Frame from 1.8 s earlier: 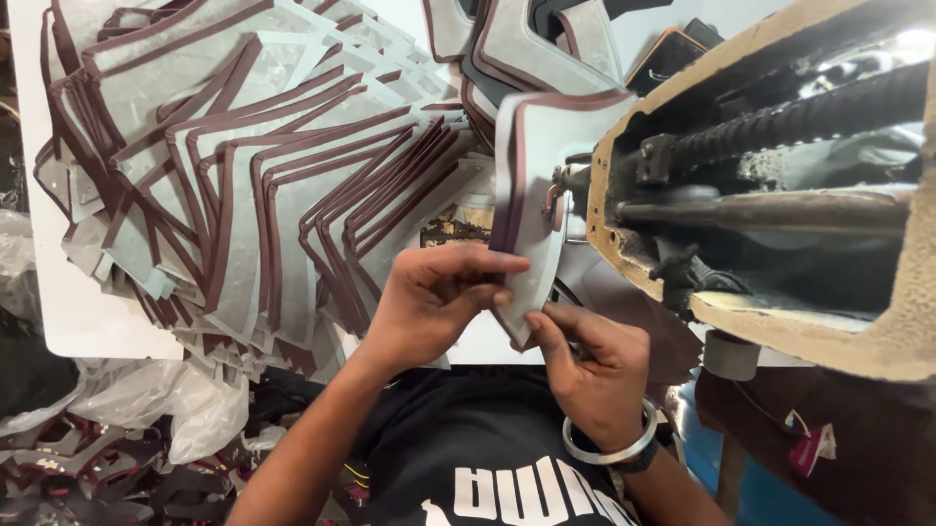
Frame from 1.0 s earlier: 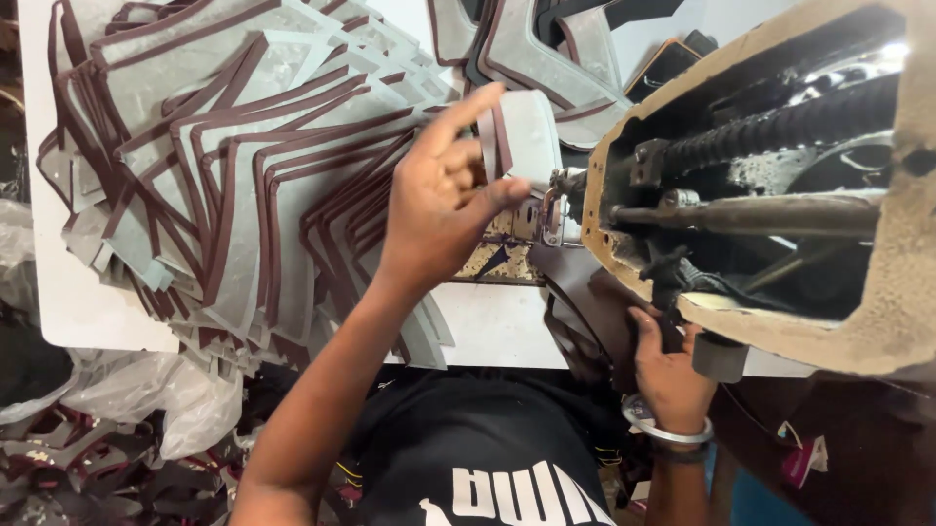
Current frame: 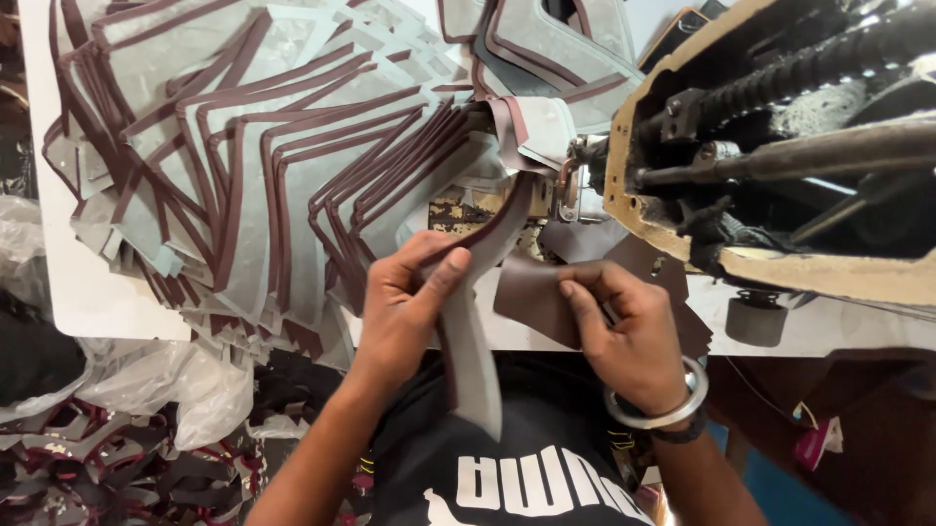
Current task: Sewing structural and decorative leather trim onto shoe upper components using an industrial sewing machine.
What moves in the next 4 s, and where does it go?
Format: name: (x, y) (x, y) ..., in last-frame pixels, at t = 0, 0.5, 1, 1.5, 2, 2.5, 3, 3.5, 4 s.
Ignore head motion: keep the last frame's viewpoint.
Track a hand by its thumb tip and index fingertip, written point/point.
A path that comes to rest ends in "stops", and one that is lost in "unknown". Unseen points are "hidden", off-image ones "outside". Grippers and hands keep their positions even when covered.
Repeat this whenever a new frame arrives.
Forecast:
grey shoe panel with maroon trim: (462, 292) (501, 285) (527, 311) (530, 316) (521, 304) (533, 322) (545, 259) (565, 151) (562, 165)
dark brown leather piece: (538, 297) (536, 305) (550, 294) (523, 370) hidden hidden hidden hidden hidden
left hand: (468, 261)/(483, 255) (482, 279)/(499, 280) (514, 301)/(523, 287) (515, 327)/(524, 302) (516, 283)/(520, 254) (555, 261)/(558, 229) (557, 205)/(549, 144) (552, 240)/(550, 209) (532, 239)/(540, 197)
right hand: (568, 286)/(562, 276) (557, 298)/(552, 285) (545, 333)/(542, 317) (563, 342)/(550, 336) (531, 371)/(533, 355) (535, 411)/(536, 395) (568, 341)/(564, 323) (593, 256)/(605, 225) (556, 284)/(561, 276)

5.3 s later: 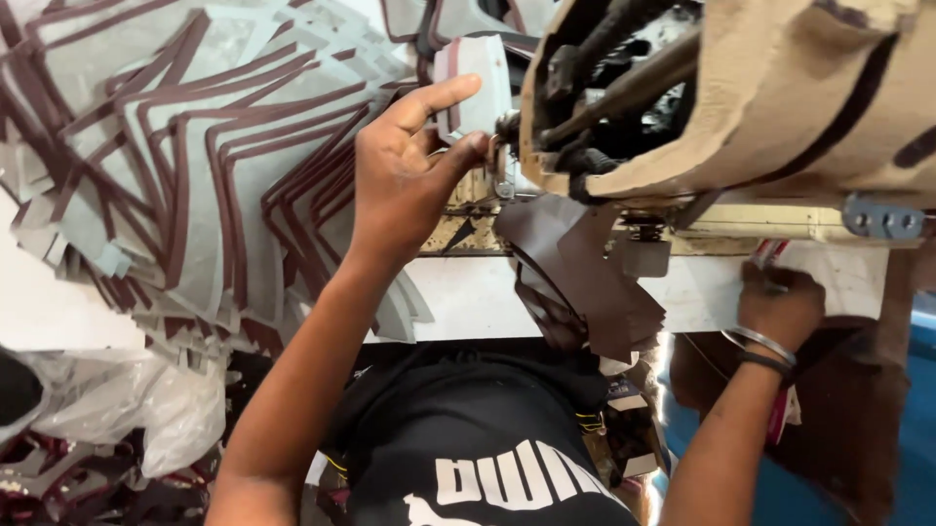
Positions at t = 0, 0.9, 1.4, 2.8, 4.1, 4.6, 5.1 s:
grey shoe panel with maroon trim: (477, 91) (454, 104) (435, 91) (445, 163) stops
red thread snips: (768, 259) hidden hidden hidden (616, 299) stops
left hand: (485, 143)/(472, 88) (456, 212)/(446, 167) (411, 224)/(413, 182) (495, 245)/(507, 205) (587, 366)/(597, 335) (516, 346)/(510, 319) (506, 351)/(498, 328)
right hand: (749, 272)/(770, 280) (567, 213)/(551, 244) (550, 204)/(547, 248) (612, 235)/(585, 210) (755, 336)/(773, 333) unknown

